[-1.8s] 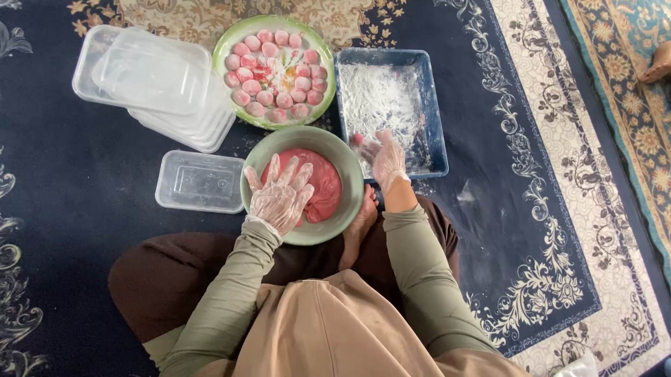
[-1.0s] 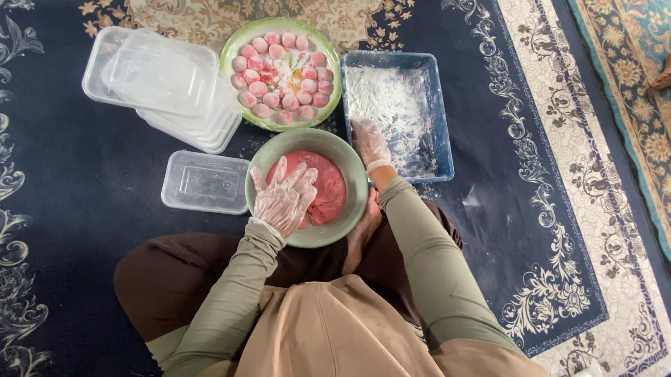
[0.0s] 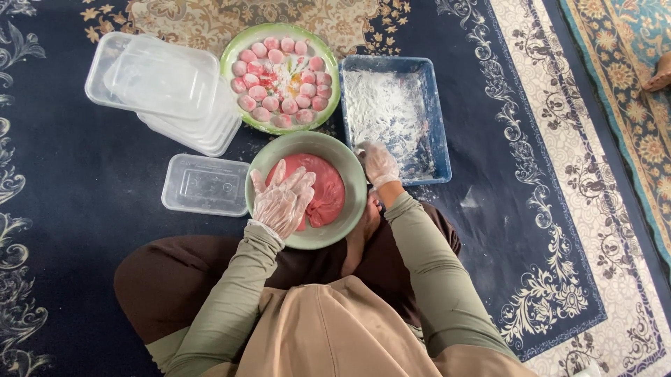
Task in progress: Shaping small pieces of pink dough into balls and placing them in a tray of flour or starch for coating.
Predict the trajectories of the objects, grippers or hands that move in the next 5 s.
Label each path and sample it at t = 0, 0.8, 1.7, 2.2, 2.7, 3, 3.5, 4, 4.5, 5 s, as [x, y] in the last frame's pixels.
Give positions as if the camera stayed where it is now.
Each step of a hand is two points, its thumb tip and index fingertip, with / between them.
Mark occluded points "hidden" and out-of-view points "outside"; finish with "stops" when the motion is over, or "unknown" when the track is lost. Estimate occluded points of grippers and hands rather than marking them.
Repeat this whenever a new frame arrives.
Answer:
small pink dough ball: [361, 153] [354, 129] [270, 87] stops
stretchy piece of pink dough: hidden hidden hidden hidden hidden hidden hidden hidden [306, 196] [316, 158]
left hand: [310, 192]/[313, 175] [309, 192]/[314, 176] [307, 191]/[315, 177] [303, 180]/[305, 160] [273, 174]/[271, 156] [264, 184]/[253, 149] [267, 189]/[255, 153] [274, 190]/[256, 154] [251, 187]/[254, 150] [270, 179]/[258, 151]
right hand: [358, 156]/[355, 151] [348, 121]/[350, 122] [290, 106]/[291, 91] [312, 188]/[310, 169] [274, 203]/[293, 181] [276, 195]/[286, 190] [284, 214]/[288, 218] [277, 199]/[274, 199] [294, 189]/[298, 179] [313, 160]/[321, 134]

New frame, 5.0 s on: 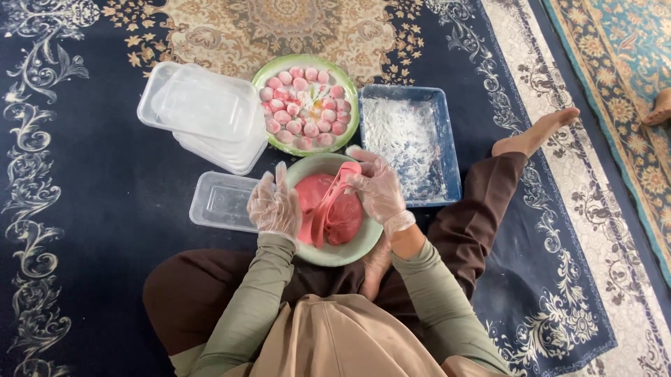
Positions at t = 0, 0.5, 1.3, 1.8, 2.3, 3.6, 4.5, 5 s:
stretchy piece of pink dough: [344, 176] [314, 194] [326, 204] [329, 206] [299, 196] [326, 197] [339, 207] [343, 201]
left hand: [295, 194]/[286, 167] [341, 216]/[328, 186] [323, 202]/[323, 187] [330, 207]/[332, 188] [298, 191]/[294, 175] [309, 195]/[302, 174] [346, 213]/[332, 176] [327, 203]/[318, 176]
right hand: [341, 177]/[349, 154] [323, 204]/[328, 200] [338, 206]/[346, 202] [324, 207]/[329, 193] [339, 208]/[339, 204] [349, 193]/[352, 189] [332, 203]/[338, 197] [355, 190]/[362, 187]

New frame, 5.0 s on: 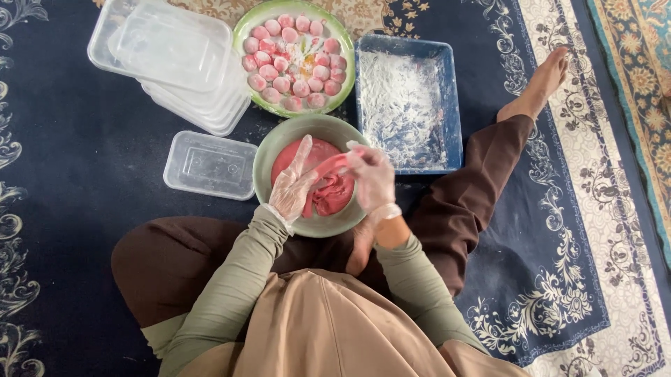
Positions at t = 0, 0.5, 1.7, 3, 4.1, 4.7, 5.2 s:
stretchy piece of pink dough: [331, 164] [320, 163] [310, 160] [309, 164] [309, 167] [322, 169] [325, 165]
left hand: [313, 167]/[304, 136] [317, 164]/[306, 133] [318, 167]/[314, 147] [316, 161]/[313, 149] [323, 169]/[308, 145] [314, 166]/[310, 152] [308, 165]/[309, 145]
right hand: [345, 152]/[353, 150] [322, 168]/[330, 150] [327, 170]/[313, 166] [320, 177]/[313, 164] [335, 183]/[325, 168] [329, 166]/[337, 157] [341, 158]/[342, 156]

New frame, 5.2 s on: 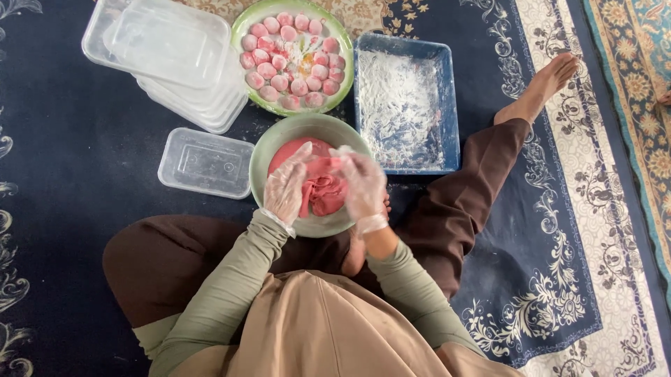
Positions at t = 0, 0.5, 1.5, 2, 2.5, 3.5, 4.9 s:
stretchy piece of pink dough: [322, 164] [318, 169] [318, 164] [325, 163] [310, 164] [312, 166] [331, 183]
left hand: [305, 164]/[306, 144] [319, 172]/[312, 144] [310, 167]/[304, 138] [306, 164]/[307, 151] [310, 165]/[305, 147] [317, 169]/[315, 152] [333, 192]/[333, 185]
right hand: [339, 157]/[339, 156] [321, 168]/[328, 154] [324, 167]/[329, 149] [347, 157]/[352, 159] [308, 184]/[311, 162] [322, 173]/[325, 152] [349, 170]/[351, 180]

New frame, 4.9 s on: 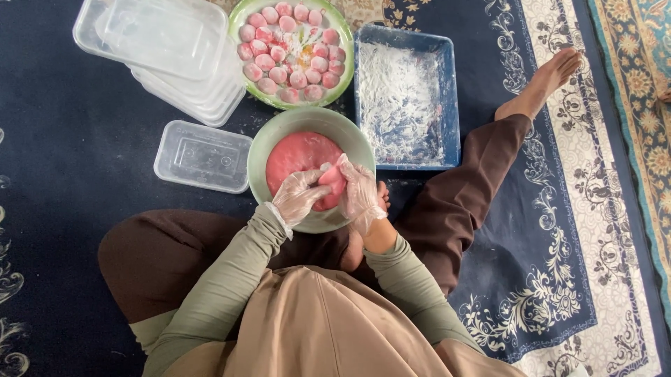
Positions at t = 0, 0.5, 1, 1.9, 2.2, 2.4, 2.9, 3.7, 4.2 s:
stretchy piece of pink dough: [332, 178] [320, 159] [316, 166] [301, 159] [306, 158] [304, 160] [313, 163] [319, 164] [328, 171]
left hand: [335, 188]/[335, 180] [321, 160]/[326, 158] [306, 159]/[311, 161] [315, 163]/[312, 154] [304, 152]/[312, 147] [309, 150]/[311, 146] [324, 172]/[324, 157] [326, 169]/[325, 161] [323, 189]/[339, 167]
right hand: [351, 165]/[352, 176] [315, 169]/[328, 152] [326, 159]/[326, 157] [314, 182]/[309, 161] [322, 173]/[326, 150] [314, 177]/[320, 162] [331, 166]/[329, 153] [323, 165]/[328, 162] [327, 162]/[333, 162]

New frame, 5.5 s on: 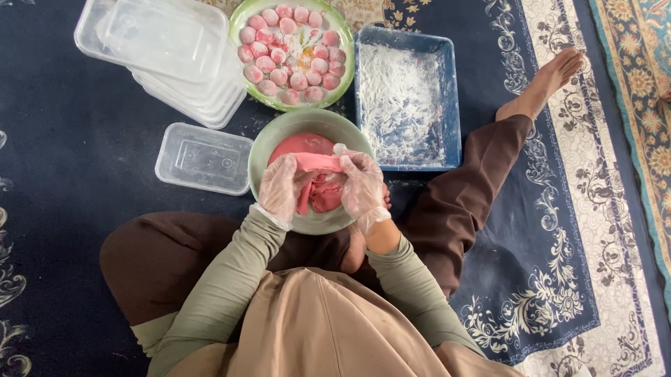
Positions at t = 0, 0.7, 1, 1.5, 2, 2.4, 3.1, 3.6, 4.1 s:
stretchy piece of pink dough: [317, 162] [315, 167] [327, 172] [325, 178] [322, 173] [315, 166] [313, 160] [310, 160] [323, 171]
left hand: [295, 157]/[304, 159] [329, 175]/[322, 156] [326, 176]/[327, 159] [323, 177]/[327, 175] [326, 180]/[328, 171] [310, 159]/[310, 153] [309, 160]/[314, 146] [311, 159]/[312, 147] [319, 171]/[320, 157]
right hand: [340, 156]/[341, 155] [326, 168]/[331, 169] [339, 153]/[334, 159] [322, 162]/[323, 166] [321, 166]/[324, 166] [367, 181]/[359, 178] [322, 169]/[323, 159] [329, 161]/[328, 150] [332, 159]/[337, 160]

